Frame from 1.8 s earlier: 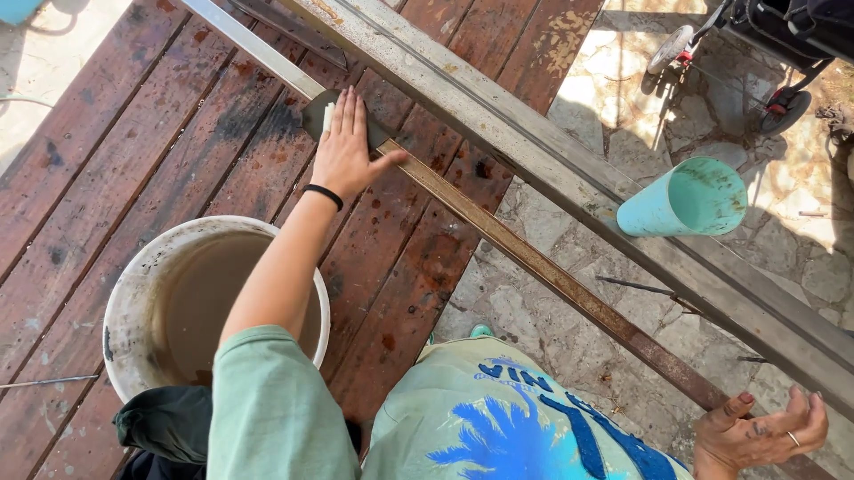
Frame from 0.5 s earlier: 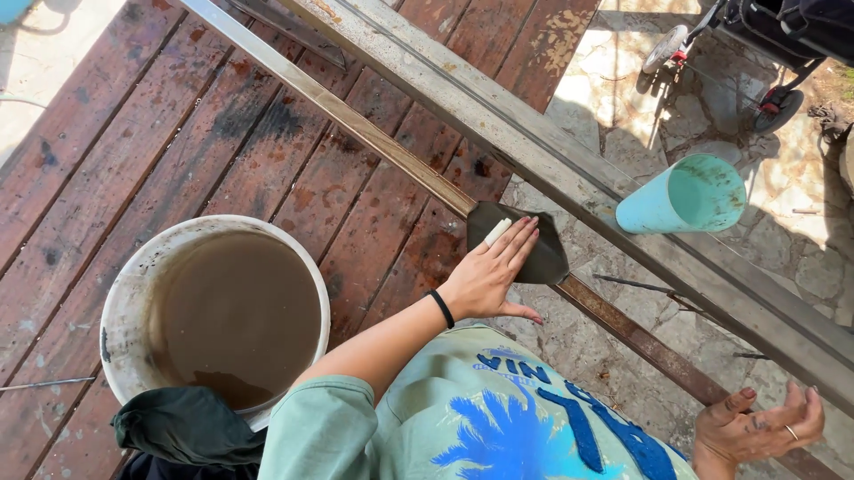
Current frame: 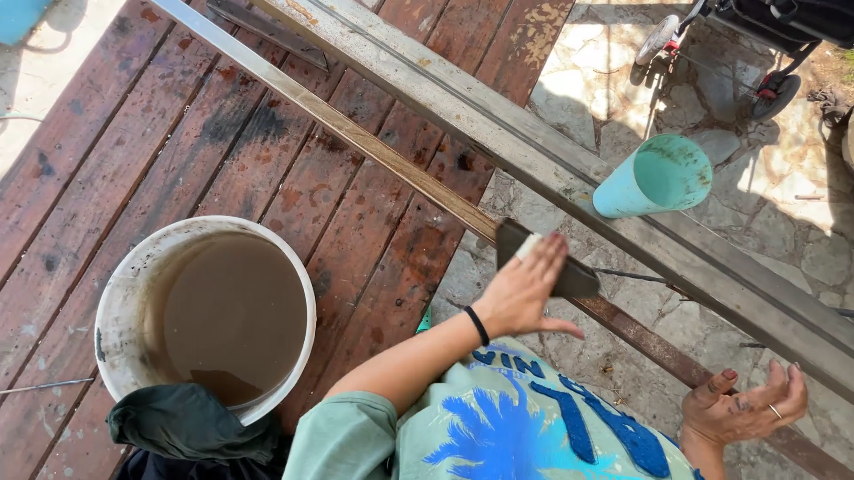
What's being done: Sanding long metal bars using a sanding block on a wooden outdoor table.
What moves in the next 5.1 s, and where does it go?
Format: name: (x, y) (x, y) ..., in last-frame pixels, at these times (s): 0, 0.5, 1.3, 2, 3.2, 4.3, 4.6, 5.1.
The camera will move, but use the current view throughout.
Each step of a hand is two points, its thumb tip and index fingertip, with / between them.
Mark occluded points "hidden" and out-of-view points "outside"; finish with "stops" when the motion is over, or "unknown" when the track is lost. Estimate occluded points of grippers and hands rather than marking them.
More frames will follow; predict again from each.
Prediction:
dark sandpaper sheet: (543, 261) (592, 302) (621, 337) stops
dark green rag: (187, 424) (187, 424) (187, 424) (182, 423) (356, 140) (466, 214) (520, 271) (414, 341)
left hand: (573, 325)/(554, 234) (616, 373)/(603, 274) (572, 387)/(540, 317) (278, 408)/(212, 430) (317, 421)/(277, 393) (357, 449)/(328, 386) outside/(330, 427) outside/(309, 437)
right hand: (732, 375)/(771, 365) (740, 381)/(778, 364) (739, 384)/(734, 335) (389, 452)/(379, 402) (328, 153)/(314, 108) (488, 240)/(444, 196) (531, 281)/(504, 229) (426, 319)/(410, 285)

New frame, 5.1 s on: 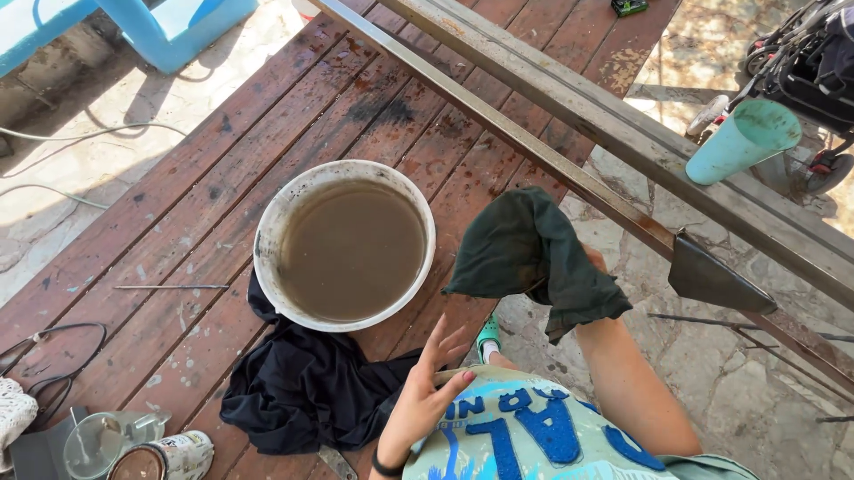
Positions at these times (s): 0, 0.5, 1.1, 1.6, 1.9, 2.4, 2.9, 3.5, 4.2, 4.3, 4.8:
dark sandpaper sheet: (711, 276) (711, 276) (699, 270) (545, 164) (614, 214) (554, 174) (577, 185) (582, 186) (672, 241) (592, 189) (586, 183)
dark green rag: (531, 257) (477, 302) (469, 272) (460, 268) stops
left hand: (472, 370)/(446, 309) (497, 314)/(478, 285) (482, 296)/(458, 271) (522, 282)/(496, 253) (542, 209)/(528, 175) (561, 196)/(552, 165) (605, 227)/(585, 166) (622, 231)/(597, 174) (677, 298)/(668, 225) (627, 248)/(606, 186) (625, 252)/(596, 181)
right hand: (547, 236)/(526, 220) (538, 289)/(531, 253) (678, 291)/(685, 247) (524, 190)/(529, 150) (577, 241)/(601, 195) (518, 202)/(545, 156) (803, 291)/outside outside outside stops

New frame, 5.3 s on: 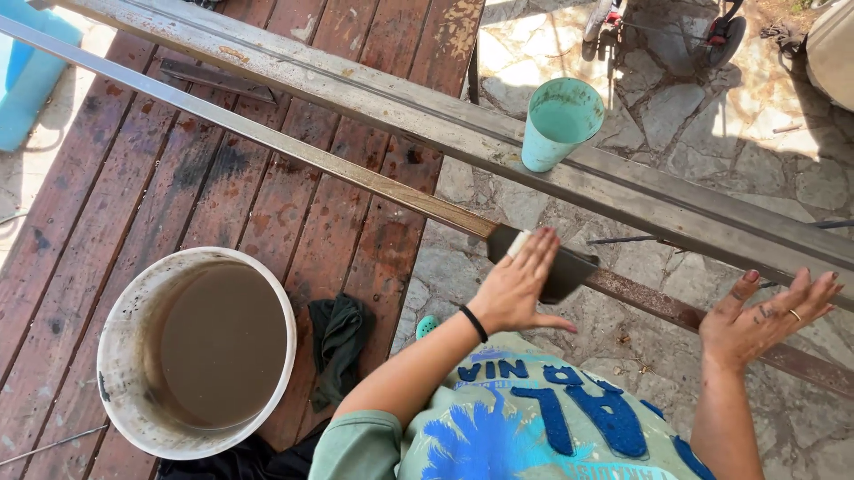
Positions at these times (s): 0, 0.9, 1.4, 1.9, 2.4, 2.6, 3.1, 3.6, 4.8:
dark sandpaper sheet: (539, 263) (399, 197) (362, 176) (495, 232) (550, 263) (439, 204) (565, 267) (532, 252) (406, 199)
left hand: (562, 313)/(536, 222) (458, 232)/(418, 173) (436, 205)/(384, 154) (538, 270)/(500, 194) (577, 313)/(556, 229) (513, 253)/(463, 190) (607, 323)/(571, 234) (587, 313)/(550, 235) (499, 228)/(444, 176)
right hand: (760, 279)/(800, 269) (759, 279)/(803, 270) (758, 277)/(801, 271) (756, 279)/(798, 268) (756, 281)/(798, 267) (751, 283)/(796, 268) (748, 286)/(787, 265) (751, 293)/(786, 268) (744, 295)/(776, 267)

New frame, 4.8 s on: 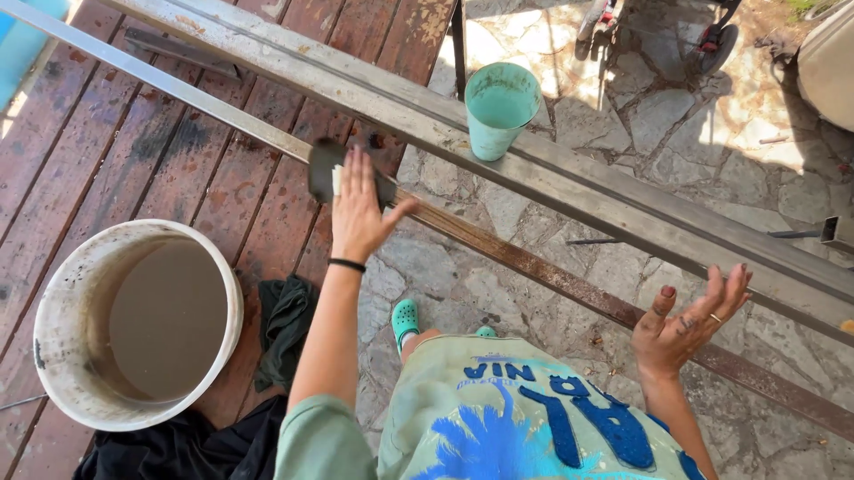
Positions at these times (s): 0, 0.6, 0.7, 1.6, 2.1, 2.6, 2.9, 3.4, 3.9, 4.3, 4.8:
dark sandpaper sheet: (348, 177) (429, 204) (449, 229) (441, 211) (457, 206) (542, 72) (512, 98) (497, 85) stops
dark green rag: (283, 327) (283, 327) (283, 327) (283, 327) (283, 327) (285, 314) (281, 307) (268, 123) (445, 227) (508, 261) (290, 270)
left hand: (442, 212)/(392, 157) (490, 261)/(454, 188) (481, 300)/(477, 213) (420, 201)/(429, 211) (369, 228)/(353, 186) (310, 330)/(295, 300) (271, 311)/(269, 295) (289, 132)/(287, 115) (484, 261)/(488, 226) (485, 243)/(512, 246) (275, 273)/(285, 253)
right hand: (674, 290)/(710, 264) (679, 280)/(723, 265) (675, 279)/(721, 266) (558, 232)/(573, 192) (487, 175)/(451, 167) (591, 18)/(562, 26) (512, 82)/(499, 61) (540, 120)/(549, 52) (674, 233)/(713, 200) (691, 229)/(730, 196) (574, 154)/(585, 124)

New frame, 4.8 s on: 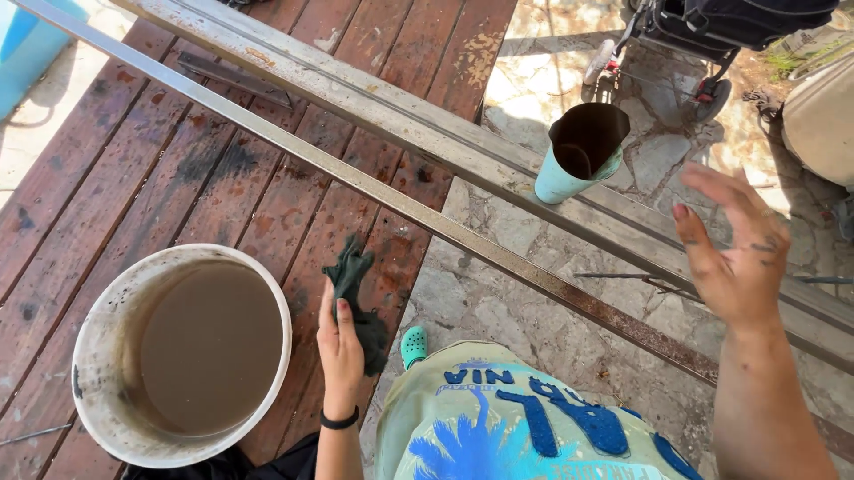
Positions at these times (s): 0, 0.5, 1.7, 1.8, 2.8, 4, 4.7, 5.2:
dark sandpaper sheet: (588, 139) (579, 143) (583, 146) (588, 154) (414, 207) (385, 190) (470, 242) (469, 234)
dark green rag: (355, 300) (332, 314) stops
left hand: (343, 303)/(347, 282) (367, 309)/(353, 287) (369, 309)/(355, 288) (368, 309)/(355, 288) (373, 306)/(350, 286) (440, 215)/(414, 176) (526, 312)/(504, 236) (542, 293)/(501, 221)
right hand: (673, 207)/(684, 181) (581, 142)/(576, 106) (574, 153)/(570, 138) (585, 137)/(576, 135) (462, 227)/(432, 211) (602, 334)/(638, 300) (694, 366)/(727, 335) (766, 385)/(795, 352)

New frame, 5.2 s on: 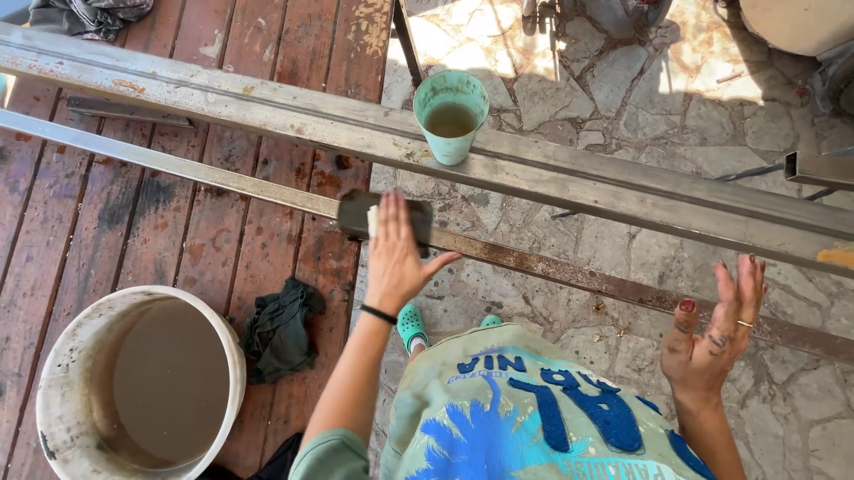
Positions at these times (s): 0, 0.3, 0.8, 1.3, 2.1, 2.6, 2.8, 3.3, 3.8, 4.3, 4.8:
dark sandpaper sheet: (386, 220) (443, 241) (363, 220) (319, 212) (447, 247) (434, 237) (373, 211) (477, 248) (425, 232) (494, 255) (385, 225)
left hand: (469, 261)/(415, 198) (510, 303)/(466, 231) (444, 248)/(386, 195) (396, 234)/(339, 187) (491, 310)/(465, 225) (495, 293)/(461, 216) (456, 257)/(404, 193) (530, 311)/(493, 225) (513, 289)/(470, 217) (450, 288)/(415, 253) (353, 314)/(316, 278)
right hand: (686, 308)/(714, 267) (701, 312)/(728, 269) (738, 324)/(763, 285) (732, 333)/(757, 291) (648, 350)/(675, 311) (657, 357)/(685, 319) (660, 359)/(687, 320) (675, 353)/(701, 313) (713, 350)/(735, 305) (480, 280)/(485, 233) (334, 278)/(355, 208)

